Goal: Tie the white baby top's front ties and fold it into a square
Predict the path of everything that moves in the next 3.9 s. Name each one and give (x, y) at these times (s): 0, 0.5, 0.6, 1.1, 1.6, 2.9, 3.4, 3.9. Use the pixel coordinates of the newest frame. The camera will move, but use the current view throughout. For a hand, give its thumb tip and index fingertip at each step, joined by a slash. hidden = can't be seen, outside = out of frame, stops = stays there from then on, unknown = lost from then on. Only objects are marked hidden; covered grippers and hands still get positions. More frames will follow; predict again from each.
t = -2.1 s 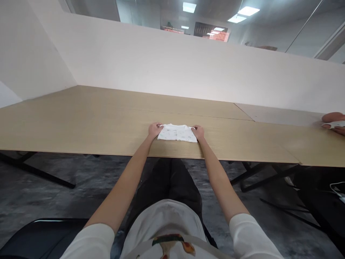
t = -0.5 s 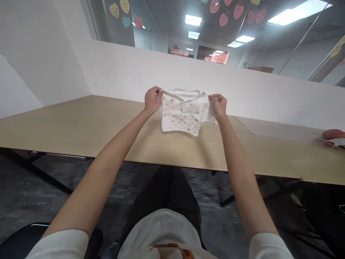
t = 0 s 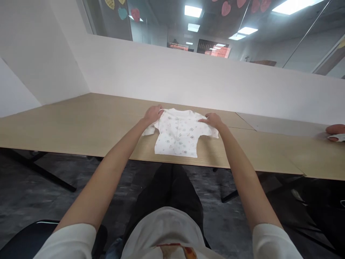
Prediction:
white patterned baby top: (178, 132) (171, 139) (171, 140) (177, 141) (182, 144) stops
left hand: (163, 111)/(162, 110) (152, 130)/(147, 129) (149, 130)/(144, 129) (145, 130)/(144, 128) (179, 142)/(180, 141) (179, 133)/(180, 134) (181, 134)/(182, 135) (181, 139)/(181, 139)
right hand: (199, 121)/(205, 121) (201, 139)/(200, 140) (202, 136)/(201, 137) (212, 130)/(211, 130) (190, 140)/(190, 140) (183, 135)/(180, 133) (184, 134)/(182, 130) (186, 130)/(185, 130)

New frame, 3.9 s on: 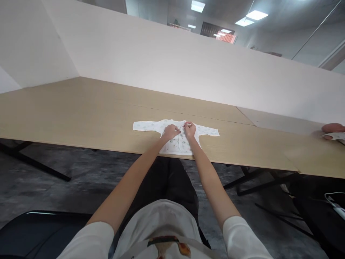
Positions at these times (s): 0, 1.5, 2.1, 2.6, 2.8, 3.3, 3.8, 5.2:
left hand: (180, 132)/(179, 132) (181, 132)/(182, 132) (178, 134)/(179, 135) (178, 140)/(178, 142) (179, 139)/(179, 142) (179, 138)/(182, 140) (171, 135)/(173, 135) (178, 126)/(179, 126)
right hand: (185, 123)/(184, 123) (181, 131)/(182, 128) (185, 133)/(183, 132) (183, 141)/(181, 142) (182, 140)/(181, 142) (179, 139)/(181, 144) (184, 139)/(185, 137) (183, 127)/(180, 126)

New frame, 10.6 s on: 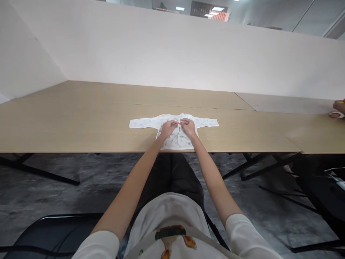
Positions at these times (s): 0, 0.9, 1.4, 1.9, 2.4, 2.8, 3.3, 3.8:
left hand: (177, 125)/(179, 124) (177, 124)/(178, 122) (175, 126)/(177, 125) (175, 132)/(179, 132) (178, 132)/(180, 134) (177, 134)/(179, 134) (179, 132)/(179, 133) (179, 132)/(179, 133)
right hand: (181, 124)/(179, 121) (179, 125)/(178, 123) (180, 126)/(177, 126) (179, 132)/(177, 129) (177, 136)/(177, 129) (182, 134)/(181, 128) (182, 132)/(181, 129) (180, 135)/(180, 130)

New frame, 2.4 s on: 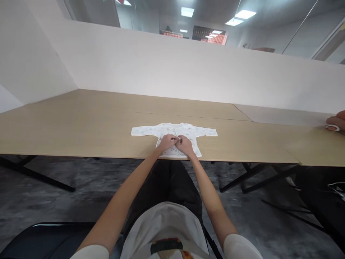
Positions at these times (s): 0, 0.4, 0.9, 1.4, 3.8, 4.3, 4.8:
white patterned baby top: (177, 140) (178, 141) (178, 141) (177, 140) (177, 142) (177, 127) (174, 136)
left hand: (178, 140)/(180, 141) (177, 142)/(179, 142) (178, 140)/(179, 140) (179, 140)/(179, 140) (161, 132)/(157, 130) (156, 113)/(150, 114) (144, 136)/(146, 136)
right hand: (177, 143)/(178, 137) (182, 142)/(181, 136) (182, 140)/(181, 137) (180, 142)/(180, 138) (191, 131)/(192, 131) (204, 111)/(202, 108) (199, 137)/(199, 138)

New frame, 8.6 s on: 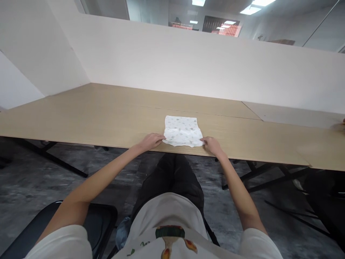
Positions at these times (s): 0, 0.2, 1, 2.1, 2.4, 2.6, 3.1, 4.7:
left hand: (162, 141)/(166, 140) (164, 139)/(167, 139) (160, 122)/(163, 124) (165, 124)/(165, 124) (165, 124)/(165, 123) (167, 125)/(166, 125) (167, 115)/(166, 115) (167, 121)/(167, 112)
right hand: (205, 141)/(200, 140) (205, 143)/(200, 141) (200, 125)/(196, 123) (197, 124)/(197, 122) (196, 124)/(196, 123) (194, 126)/(195, 126) (200, 119)/(200, 118) (207, 117)/(208, 112)

